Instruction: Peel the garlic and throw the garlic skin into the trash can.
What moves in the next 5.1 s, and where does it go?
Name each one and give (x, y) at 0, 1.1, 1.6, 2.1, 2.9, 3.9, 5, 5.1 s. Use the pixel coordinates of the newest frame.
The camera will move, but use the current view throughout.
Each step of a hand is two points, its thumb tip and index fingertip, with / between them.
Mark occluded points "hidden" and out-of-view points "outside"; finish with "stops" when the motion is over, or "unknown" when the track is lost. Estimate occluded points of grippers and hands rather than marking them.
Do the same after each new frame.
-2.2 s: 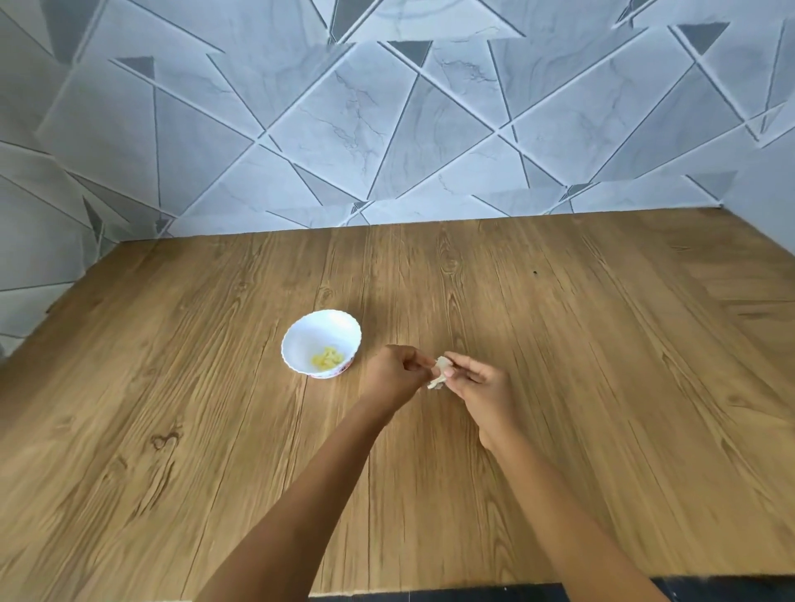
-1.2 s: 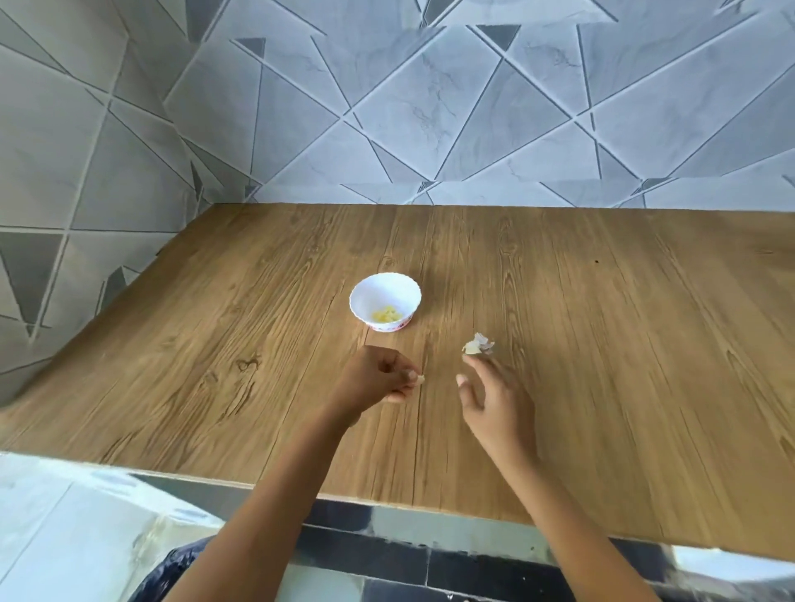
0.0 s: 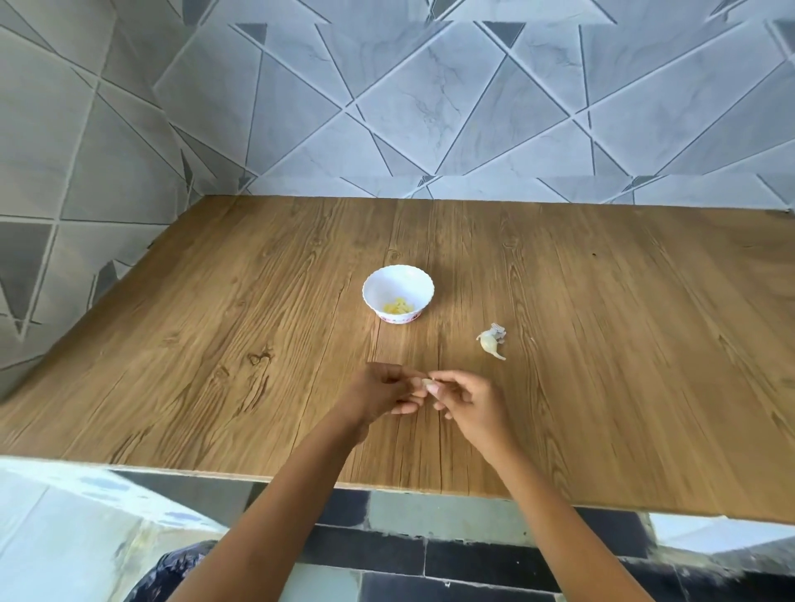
garlic clove: (430, 386) (435, 378) (429, 380) (415, 376) (428, 380) (430, 375) (373, 348) (372, 352)
left hand: (421, 383)/(429, 382) (427, 377)/(432, 373) (425, 374)/(414, 392) (405, 374)/(409, 381) (417, 375)/(422, 379) (406, 372)/(409, 376) (371, 348)/(368, 347) (371, 355)/(368, 355)
right hand: (428, 385)/(426, 375) (438, 374)/(431, 388) (445, 388)/(443, 392) (426, 393)/(432, 399) (432, 386)/(424, 385) (430, 385)/(431, 373) (437, 396)/(439, 374) (437, 401)/(442, 374)

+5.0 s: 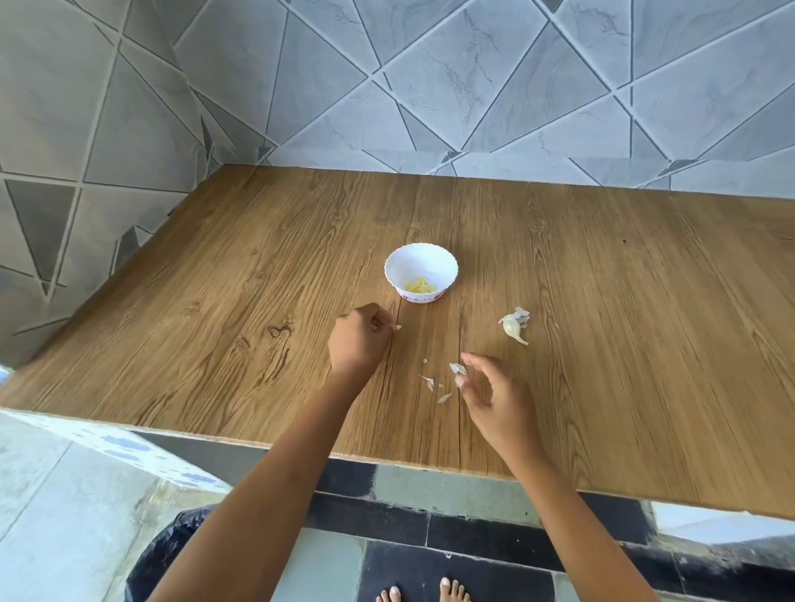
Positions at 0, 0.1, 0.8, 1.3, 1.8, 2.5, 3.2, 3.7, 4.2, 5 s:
bunch of garlic skin scraps: (446, 379) (446, 379) (414, 390) (416, 411) (445, 398) (401, 372) (398, 381) (403, 380) (384, 380) (389, 383)
left hand: (392, 326)/(389, 325) (391, 333)/(389, 333) (383, 353)/(386, 350) (395, 356)/(398, 355) (415, 355)/(417, 353) (411, 352)/(430, 360) (415, 356)/(420, 356) (418, 350)/(434, 350) (393, 352)/(408, 349) (401, 354)/(417, 354)
right hand: (458, 378)/(461, 355) (457, 383)/(464, 356) (413, 383)/(424, 349) (420, 414)/(417, 398) (434, 403)/(446, 374) (420, 364)/(409, 362) (427, 360)/(406, 334) (459, 356)/(448, 348) (457, 384)/(453, 380) (439, 363)/(435, 367)

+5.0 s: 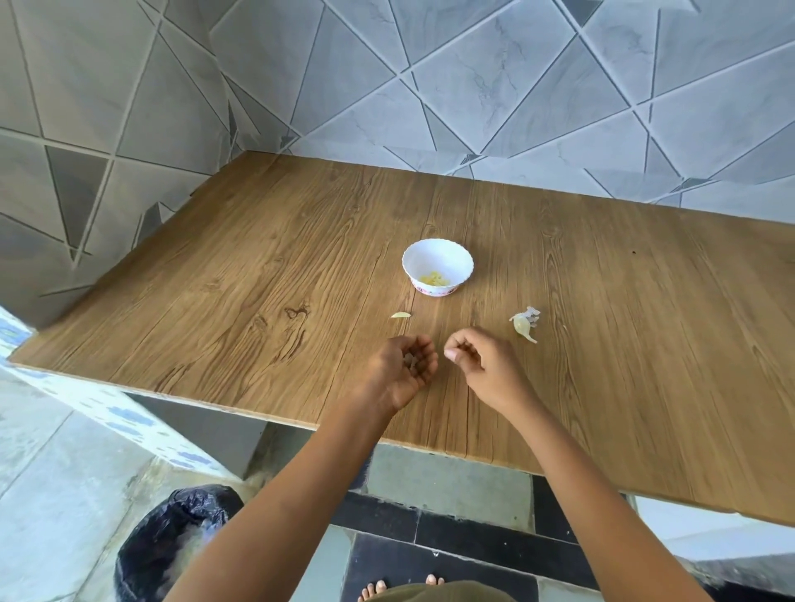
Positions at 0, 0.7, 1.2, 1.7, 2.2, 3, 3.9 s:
bunch of garlic skin scraps: (411, 361) (431, 358) (412, 351) (316, 380) (21, 586) hidden hidden
left hand: (415, 341)/(432, 342) (437, 339)/(450, 340) (419, 333)/(434, 334) (320, 357)/(330, 352) (21, 557)/(23, 545) (155, 559)/(157, 554) (140, 550)/(150, 539)
right hand: (452, 352)/(448, 356) (441, 354)/(437, 345) (457, 357)/(464, 329) (378, 361)/(376, 332) (93, 498)/(79, 474) (177, 529)/(169, 521) (145, 554)/(155, 548)

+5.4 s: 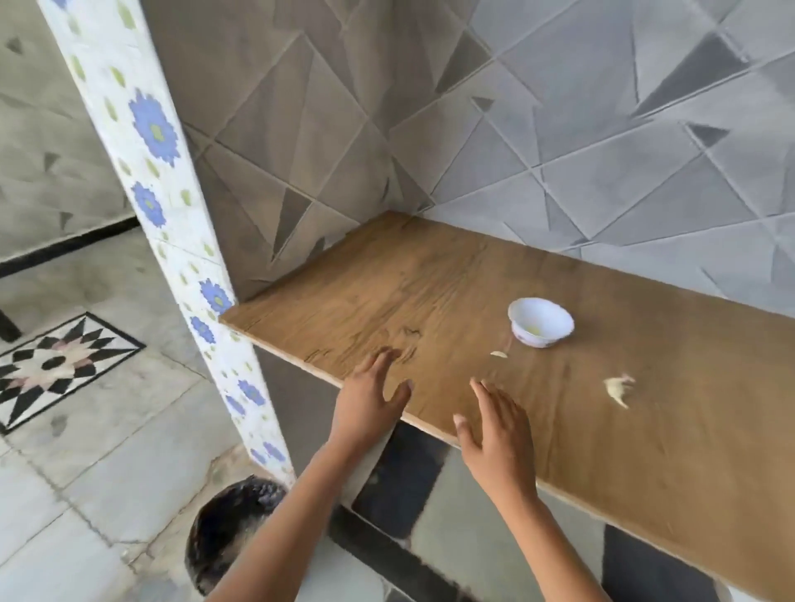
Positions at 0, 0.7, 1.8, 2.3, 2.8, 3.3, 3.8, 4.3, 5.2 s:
partial garlic bulb: (617, 389) (617, 389) (625, 386) (642, 379) (634, 383) (644, 380) (637, 385) (629, 390) (629, 390)
garlic clove: hidden hidden hidden hidden hidden (607, 370) (586, 378) (577, 393) (579, 403)
left hand: (413, 377)/(403, 347) (497, 350)/(501, 353) (638, 395)/(617, 377) (642, 375)/(635, 384) (627, 380)/(629, 383) (611, 364)/(613, 371) (594, 389)/(596, 378) (579, 392)/(580, 388) (578, 401)/(582, 400)
right hand: (461, 413)/(471, 390) (561, 386)/(577, 369) (656, 416)/(661, 398) (647, 371)/(637, 366) (634, 376)/(629, 370) (641, 370)/(636, 372) (617, 384)/(614, 375) (580, 393)/(572, 399) (582, 405)/(578, 410)

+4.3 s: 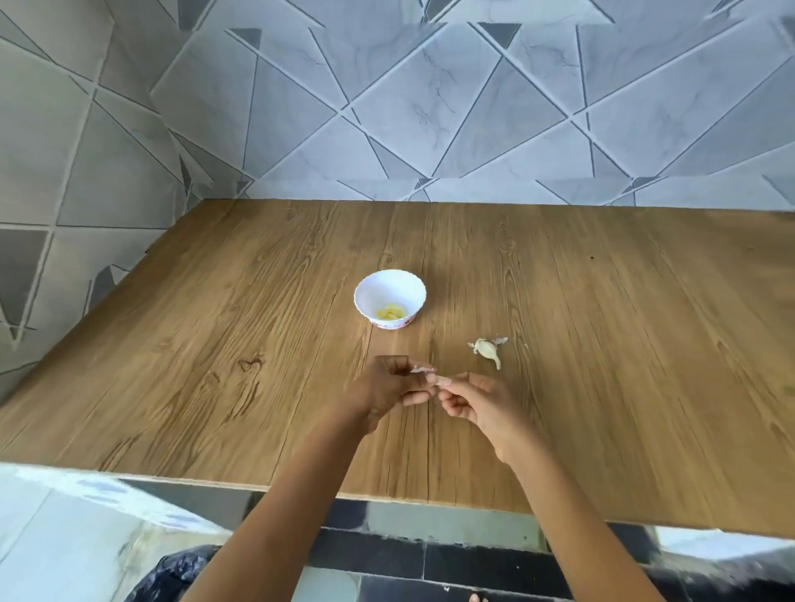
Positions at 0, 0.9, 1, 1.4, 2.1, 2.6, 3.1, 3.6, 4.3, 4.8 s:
garlic clove: (436, 380) (440, 390) (441, 388) (444, 379) (450, 377) (466, 373) (458, 372) (448, 377) (425, 401) (430, 404)
left hand: (436, 379)/(437, 374) (439, 389)/(442, 385) (436, 387)/(439, 381) (438, 380)/(441, 377) (443, 375)/(445, 372) (456, 371)/(458, 368) (450, 368)/(451, 366) (440, 371)/(444, 370) (421, 399)/(425, 397) (422, 399)/(425, 392)
right hand: (439, 379)/(433, 387) (443, 392)/(441, 399) (443, 392)/(439, 396) (446, 385)/(442, 386) (454, 379)/(454, 378) (465, 376)/(462, 378) (480, 383)/(479, 377) (503, 348)/(500, 341) (454, 399)/(465, 378) (452, 407)/(464, 385)

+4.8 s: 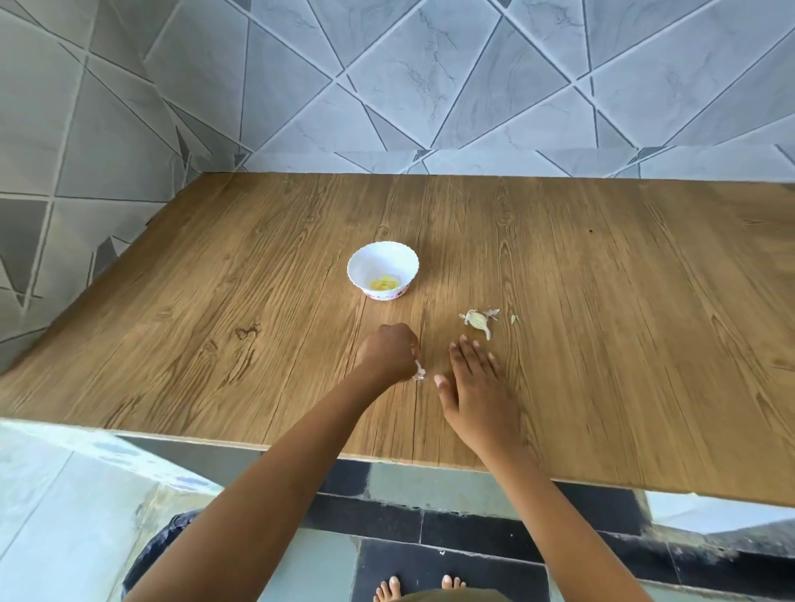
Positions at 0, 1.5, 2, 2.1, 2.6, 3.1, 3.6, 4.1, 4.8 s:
garlic clove: (419, 371) (417, 353) (426, 345) (428, 346) (406, 348) (413, 352) (420, 350) (428, 353) (429, 348)
papery garlic skin pieces: hidden hidden hidden hidden (424, 373) (416, 390) stops
left hand: (412, 367)/(415, 360) (408, 358)/(414, 351) (416, 349)/(422, 348) (417, 351)/(423, 350) (398, 355)/(401, 344) (402, 355)/(405, 345) (404, 347)/(399, 344) (408, 358)/(421, 351) (419, 342)/(421, 340)
right hand: (440, 374)/(454, 354) (416, 353)/(410, 360) (438, 335)/(423, 347) (442, 332)/(428, 346) (428, 361)/(421, 359) (422, 352)/(416, 346) (429, 353)/(424, 351) (433, 362)/(435, 344) (431, 354)/(434, 344)

